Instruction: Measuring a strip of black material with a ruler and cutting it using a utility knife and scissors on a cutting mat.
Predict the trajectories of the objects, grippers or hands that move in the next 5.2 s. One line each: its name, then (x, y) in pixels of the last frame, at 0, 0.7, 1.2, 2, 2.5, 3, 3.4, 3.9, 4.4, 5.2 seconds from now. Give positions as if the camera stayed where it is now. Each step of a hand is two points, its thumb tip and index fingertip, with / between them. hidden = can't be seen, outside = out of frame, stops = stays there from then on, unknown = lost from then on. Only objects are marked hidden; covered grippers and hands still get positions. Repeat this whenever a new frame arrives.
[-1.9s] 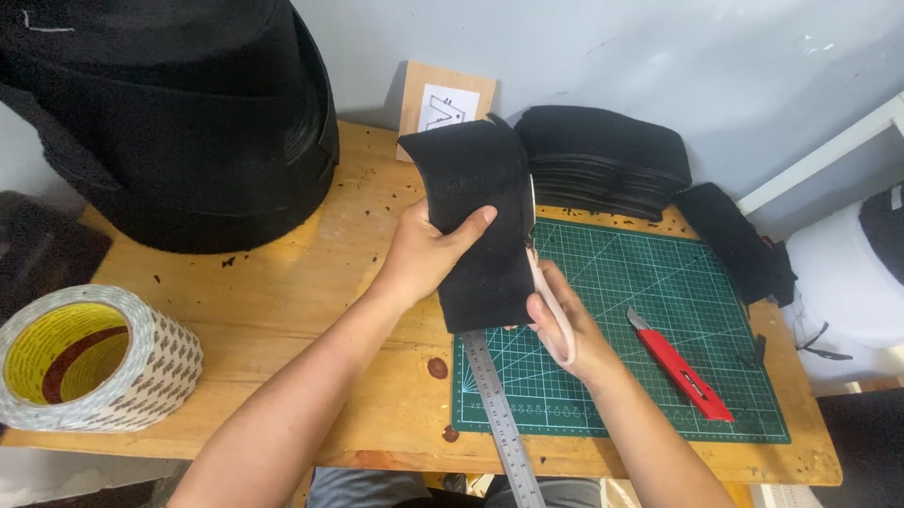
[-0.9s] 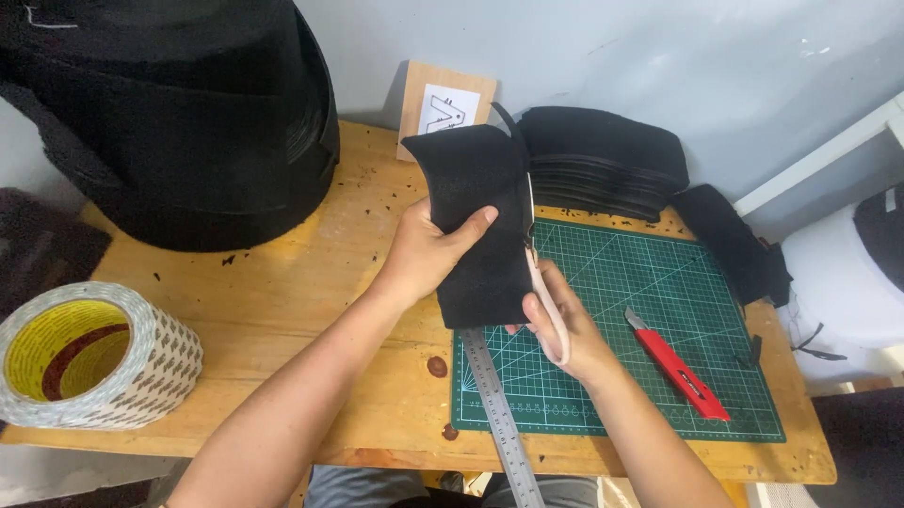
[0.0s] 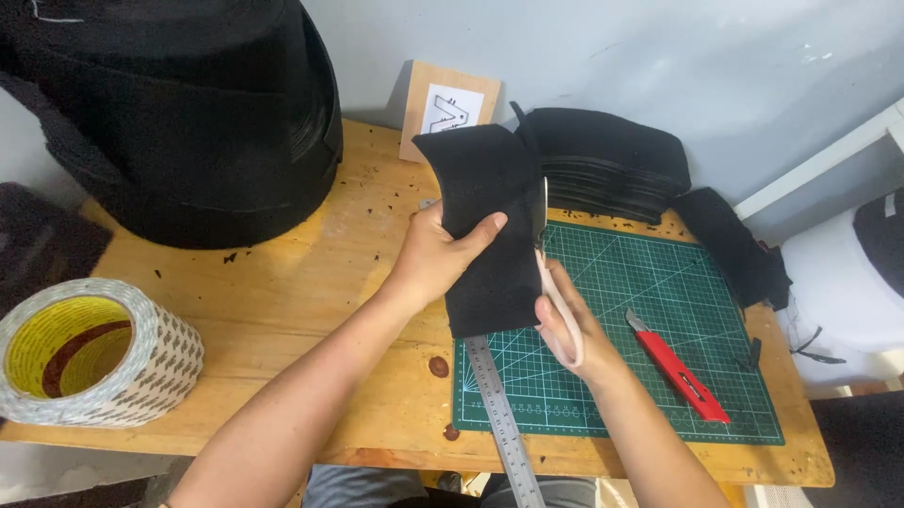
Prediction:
left hand: (498, 216)/(494, 206) (501, 217)/(496, 207) (497, 216)/(494, 203) (505, 224)/(498, 214) (504, 224)/(498, 211) (505, 224)/(499, 208) (506, 230)/(502, 213) (507, 233)/(501, 212) (505, 228)/(500, 213) (495, 216)/(485, 201)

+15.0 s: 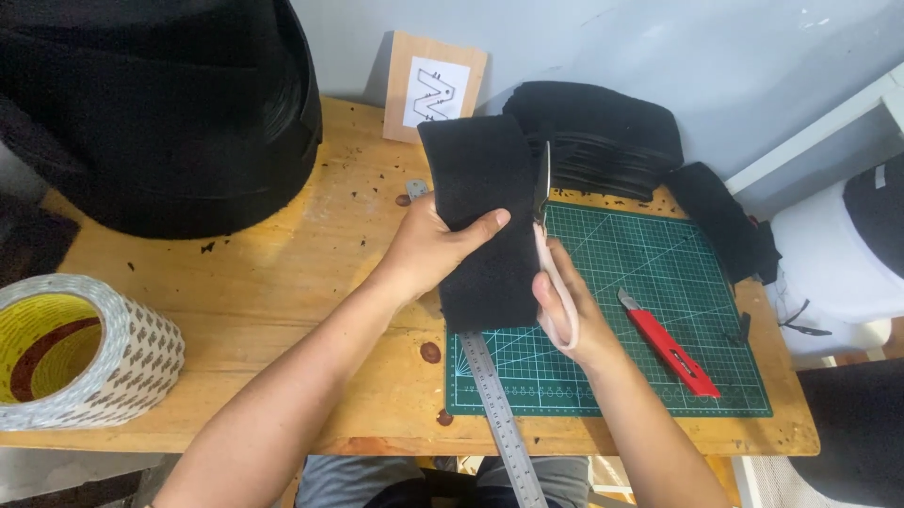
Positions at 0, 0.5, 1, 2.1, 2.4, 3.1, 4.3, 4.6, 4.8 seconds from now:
left hand: (502, 219)/(494, 194) (502, 221)/(495, 197) (505, 222)/(496, 198) (506, 223)/(499, 199) (508, 226)/(502, 201) (510, 227)/(504, 201) (503, 198)/(494, 203) (508, 202)/(498, 207) (512, 205)/(503, 211)
right hand: (534, 266)/(508, 253) (539, 264)/(513, 249) (537, 263)/(513, 251) (543, 263)/(520, 253) (546, 264)/(521, 252) (549, 260)/(524, 249) (541, 276)/(519, 225) (547, 271)/(525, 238) (544, 273)/(521, 252)

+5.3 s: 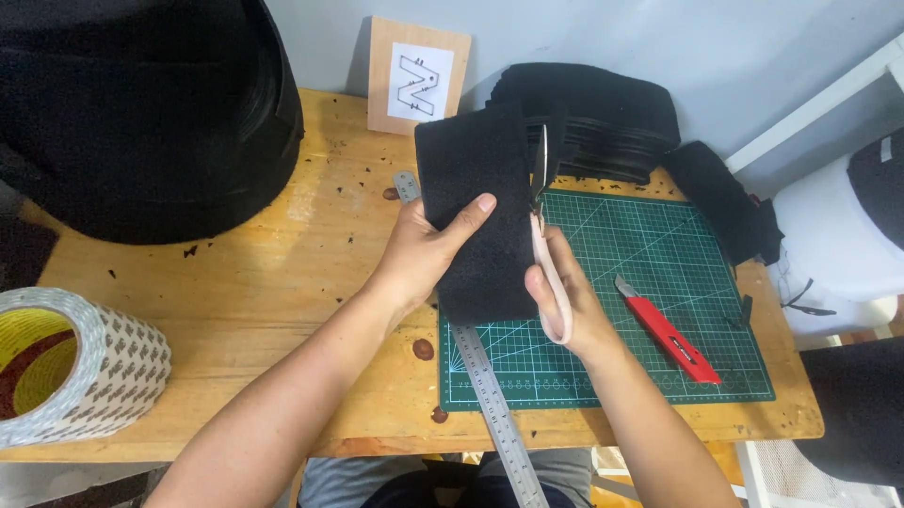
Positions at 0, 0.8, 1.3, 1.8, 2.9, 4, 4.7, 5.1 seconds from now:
black material sheet: (477, 214) (470, 211) (471, 211) (472, 218) (476, 218) (443, 175) (515, 272) (463, 302)
pale pink-handled scissors: (535, 222) (528, 225) (528, 221) (530, 221) (534, 220) (551, 245) (600, 243) (619, 408)
thin black offcut strip: hidden hidden hidden hidden hidden (567, 142) (627, 208) (620, 284)
left hand: (498, 198)/(491, 201) (485, 188)/(476, 198) (486, 193)/(480, 196) (486, 195)/(482, 198) (491, 196)/(488, 201) (429, 163)/(432, 151) (498, 265)/(544, 260) (435, 330)/(507, 318)
right hand: (528, 258)/(507, 239) (526, 264)/(507, 249) (520, 259)/(507, 245) (525, 259)/(507, 248) (536, 255)/(508, 237) (580, 290)/(548, 293) (626, 278)/(574, 270) (644, 448)/(606, 432)

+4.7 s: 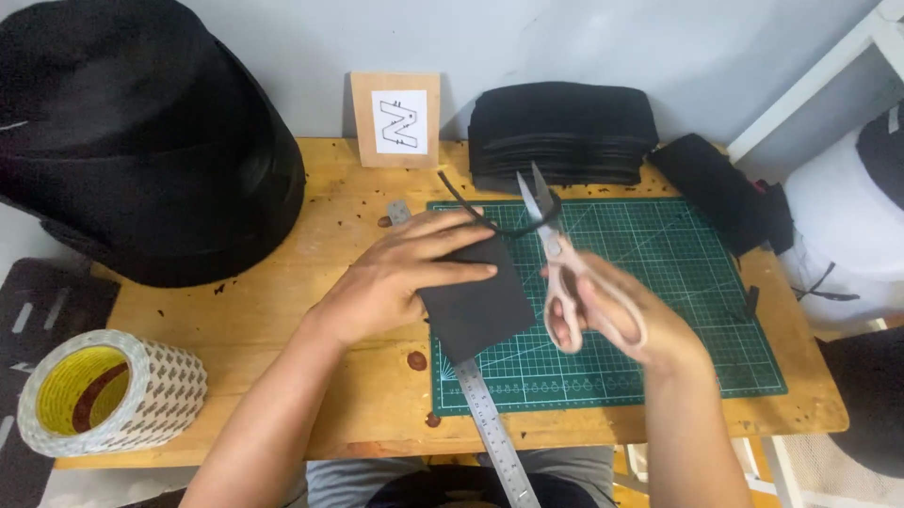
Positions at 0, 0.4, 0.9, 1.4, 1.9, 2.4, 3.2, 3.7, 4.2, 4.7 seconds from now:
black material sheet: (469, 286) (445, 314) (451, 317) (469, 330) (477, 290) (454, 285) (470, 325) (466, 323) (449, 308) (457, 329)
pale pink-handled scissors: (557, 251) (593, 404) (579, 428) (557, 419) (599, 444) (597, 485) (536, 387) (532, 387) (530, 419) (539, 404)
thin black offcut strip: (508, 231) (509, 295) (509, 295) (509, 295) (509, 295) (509, 295) (509, 295) (543, 326) (519, 325) (519, 325)
left hand: (456, 281)/(490, 274) (423, 342)/(483, 326) (450, 337)/(402, 333) (453, 317)/(442, 316) (446, 265)/(441, 256) (442, 263)/(446, 265) (451, 302)/(459, 285) (445, 303)/(453, 286) (429, 295)/(438, 281) (438, 303)/(450, 290)
right hand: (578, 282)/(539, 277) (614, 440)/(584, 427) (593, 461)/(575, 459) (569, 448)/(550, 446) (633, 475)/(580, 455) (613, 463)/(568, 503) (551, 438)/(505, 385) (518, 447)/(518, 387) (524, 475)/(519, 415) (526, 457)/(543, 391)

